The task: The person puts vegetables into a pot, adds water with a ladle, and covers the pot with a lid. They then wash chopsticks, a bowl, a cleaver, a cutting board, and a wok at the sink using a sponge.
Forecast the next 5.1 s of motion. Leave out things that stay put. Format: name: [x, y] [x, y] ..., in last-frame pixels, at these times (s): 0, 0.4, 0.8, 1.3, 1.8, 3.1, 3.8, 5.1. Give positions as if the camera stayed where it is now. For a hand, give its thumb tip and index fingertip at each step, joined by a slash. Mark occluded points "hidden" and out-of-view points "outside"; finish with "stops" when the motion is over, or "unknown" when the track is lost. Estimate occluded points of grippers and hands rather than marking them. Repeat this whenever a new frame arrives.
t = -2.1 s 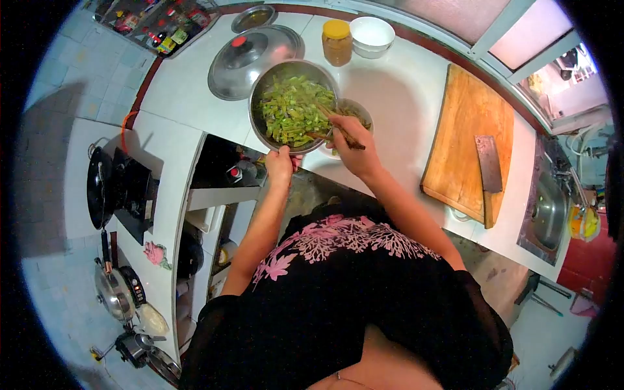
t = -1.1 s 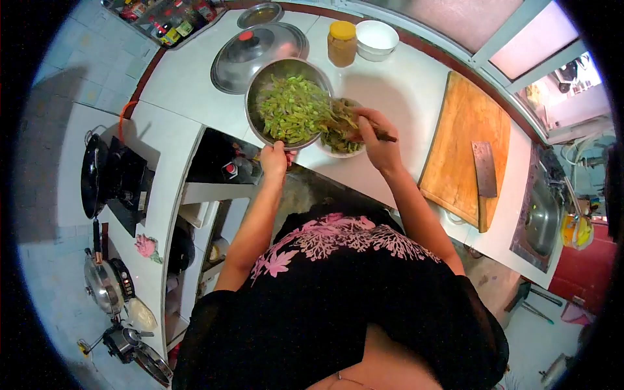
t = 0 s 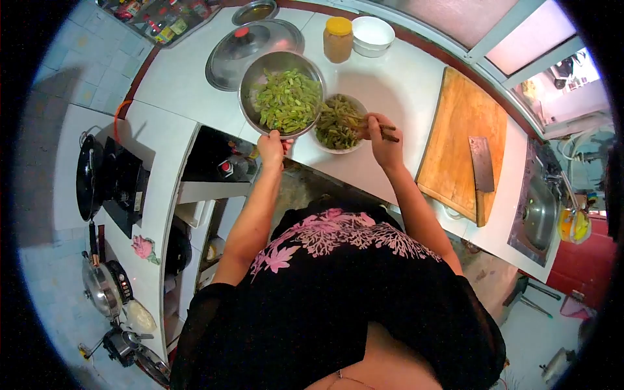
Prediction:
stainless steel bowl: [282, 95] [276, 96] [277, 98] [280, 99] [284, 99] [244, 215] [201, 281] [160, 378]
pair of wooden chopsticks: [371, 127] [370, 111] [370, 108] [372, 112] [356, 115] [334, 157] [306, 152] [77, 284]
cut green beans: [288, 100] [284, 101] [285, 104] [286, 106] [289, 106] [255, 211] [209, 276] [160, 373]
left hand: [276, 132]/[286, 137] [273, 131]/[278, 135] [274, 134]/[278, 137] [274, 137]/[284, 140] [277, 138]/[287, 142] [270, 248]/[275, 243] [230, 302]/[235, 295] [171, 381]/[172, 379]
right hand: [371, 120]/[366, 120] [372, 105]/[369, 103] [372, 103]/[370, 103] [369, 101]/[362, 98] [358, 106]/[353, 108] [342, 163]/[333, 157] [314, 145]/[309, 139] [87, 306]/[83, 297]

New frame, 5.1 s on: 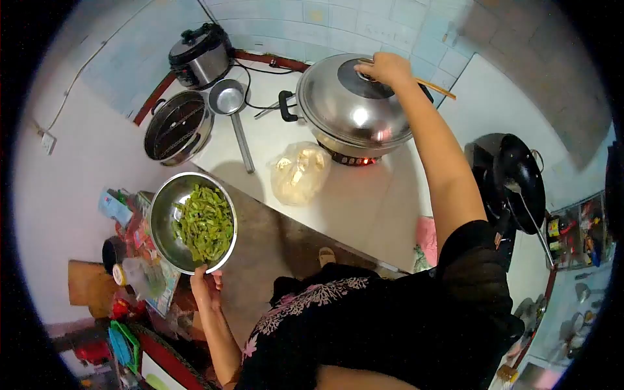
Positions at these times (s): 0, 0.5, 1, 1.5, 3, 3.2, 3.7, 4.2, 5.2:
stainless steel bowl: [193, 223] [252, 60] [340, 85] [356, 61] [357, 53] [361, 50] [357, 34] [303, 28] [248, 67]
pair of wooden chopsticks: [421, 83] [416, 38] [480, 89] [478, 81] [480, 108] [471, 106] [457, 95] [411, 64] hidden
large domed steel pot lid: [358, 99] [380, 70] [437, 105] [433, 100] [436, 123] [431, 123] [422, 119] [392, 104] [371, 101]
cut green beans: [205, 224] [256, 70] [334, 97] [336, 114] [345, 116] [345, 116] [345, 116] [345, 116] hidden
left hand: [203, 265]/[210, 266] [226, 93]/[227, 103] [320, 70]/[320, 72] [317, 69]/[314, 69] [327, 58]/[318, 67] [329, 53]/[320, 55] [320, 46]/[315, 49] [288, 51]/[292, 55] [230, 95]/[234, 99]
right hand: [364, 71]/[377, 66] [403, 43]/[419, 51] [464, 85]/[476, 105] [463, 77]/[476, 96] [466, 103]/[479, 118] [459, 101]/[473, 114] [446, 94]/[461, 106] [399, 69]/[416, 75] [417, 97]/[422, 95]

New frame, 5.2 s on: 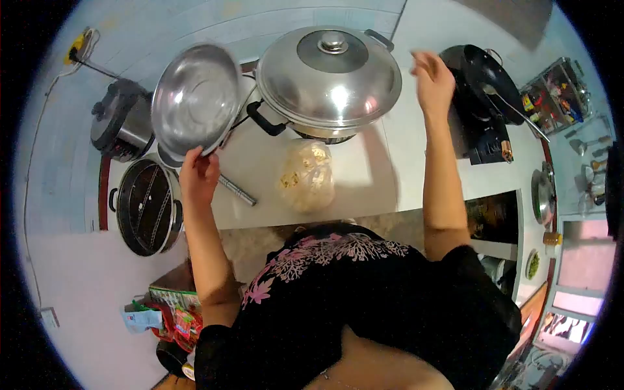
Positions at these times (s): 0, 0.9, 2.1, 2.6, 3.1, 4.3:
stainless steel bowl: [197, 102] hidden [423, 160] [475, 216] [509, 309] [517, 366]
pair of wooden chopsticks: hidden [350, 173] hidden hidden [453, 377] outside
pink and green cloth: [444, 171] [444, 171] hidden [479, 255] [451, 366] outside
left hand: [197, 147]/[204, 149] [200, 170]/[211, 179] [379, 221]/[377, 240] [448, 239]/[443, 242] [497, 314]/[491, 319] [515, 363]/[511, 365]
right hand: [417, 58]/[416, 52] [353, 140]/[350, 133] [424, 187]/[425, 179] [481, 265]/[483, 265] [455, 373]/[456, 374] outside

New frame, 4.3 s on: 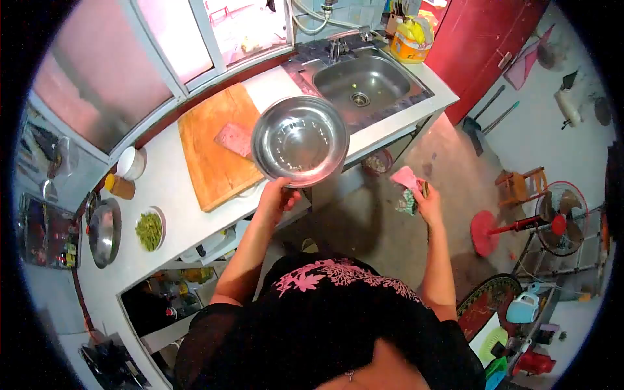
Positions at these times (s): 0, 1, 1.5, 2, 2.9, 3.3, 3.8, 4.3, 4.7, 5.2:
stainless steel bowl: [300, 141] [296, 101] [287, 88] [281, 91] stops
pair of wooden chopsticks: [421, 193] [374, 68] [390, 82] [379, 78] [374, 81] [374, 79] [371, 78] [367, 70] stops
pink and green cloth: [407, 186] [315, 119] stops
chrome swivel faucet: [349, 39] [349, 39] [349, 39] [349, 39] [343, 47] [344, 51] [356, 34] stops
left hand: [287, 179]/[296, 186] [305, 116]/[313, 120] [294, 101]/[302, 100] [347, 85]/[358, 87] [378, 82]/[379, 82] [374, 80]/[377, 79] [374, 75]/[380, 77] [372, 68]/[378, 69] stops
right hand: [415, 189]/[417, 181] [389, 49]/[381, 55] [408, 77]/[401, 80] [379, 80]/[375, 75] [337, 39]/[341, 43] [337, 53]/[339, 48] [359, 66]/[356, 70] [353, 59]/[350, 60] stops

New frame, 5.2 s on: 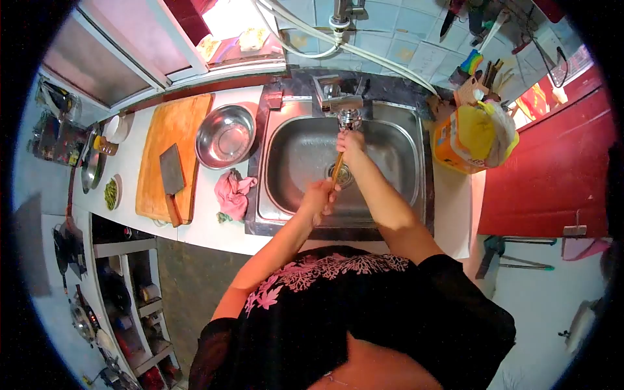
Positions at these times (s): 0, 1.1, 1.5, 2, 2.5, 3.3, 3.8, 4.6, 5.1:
stainless steel bowl: [225, 136] [225, 136] [225, 136] [225, 136] [225, 136] [225, 136] [225, 136] [224, 135] [184, 143]
pair of wooden chopsticks: [337, 169] [363, 118] [350, 135] [334, 164] [325, 154] [375, 147] [510, 77] hidden hidden
left hand: [330, 178]/[334, 187] [349, 138]/[354, 143] [338, 146]/[342, 156] [323, 176]/[324, 187] [313, 171]/[314, 184] [338, 176]/[339, 181] [275, 162]/[278, 160] [231, 154]/[236, 152] [189, 174]/[192, 169]
right hand: [346, 125]/[338, 131] [364, 103]/[359, 106] [357, 116]/[350, 117] [346, 132]/[340, 136] [353, 107]/[350, 104] [388, 130]/[384, 136] [513, 76]/[509, 78] [428, 122]/[421, 123] [234, 208]/[225, 193]

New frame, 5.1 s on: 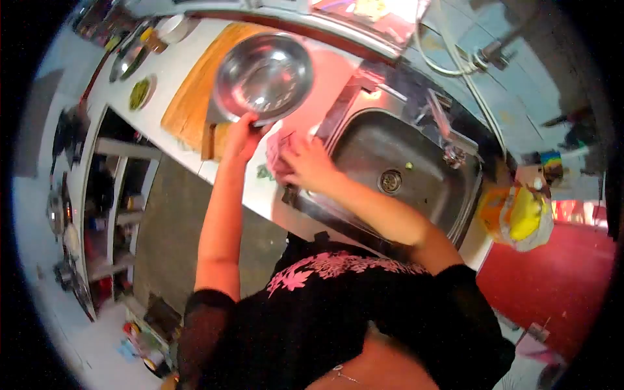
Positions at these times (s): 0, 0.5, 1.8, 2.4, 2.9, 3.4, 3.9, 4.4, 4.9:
stainless steel bowl: [263, 78] [359, 142] [421, 178] [422, 171] [421, 179] [417, 172] [433, 185] [416, 184] [417, 178]
yellow-green sponge: hidden hidden [492, 138] [464, 172] [456, 120] [443, 137] [426, 156] [430, 173] [422, 159]
left hand: [256, 115]/[260, 110] [322, 170]/[326, 166] [381, 198]/[384, 196] [388, 190]/[394, 187] [389, 199]/[393, 194] [388, 193]/[394, 186] [401, 195]/[407, 193] [389, 200]/[397, 195] [387, 195]/[394, 192]
right hand: [292, 175]/[288, 155] [416, 195]/[416, 193] [482, 139]/[487, 134] [463, 151]/[464, 147] [451, 112]/[455, 116] [458, 121]/[456, 126] [417, 163]/[418, 164] [415, 178]/[417, 171] [414, 167]/[419, 157]

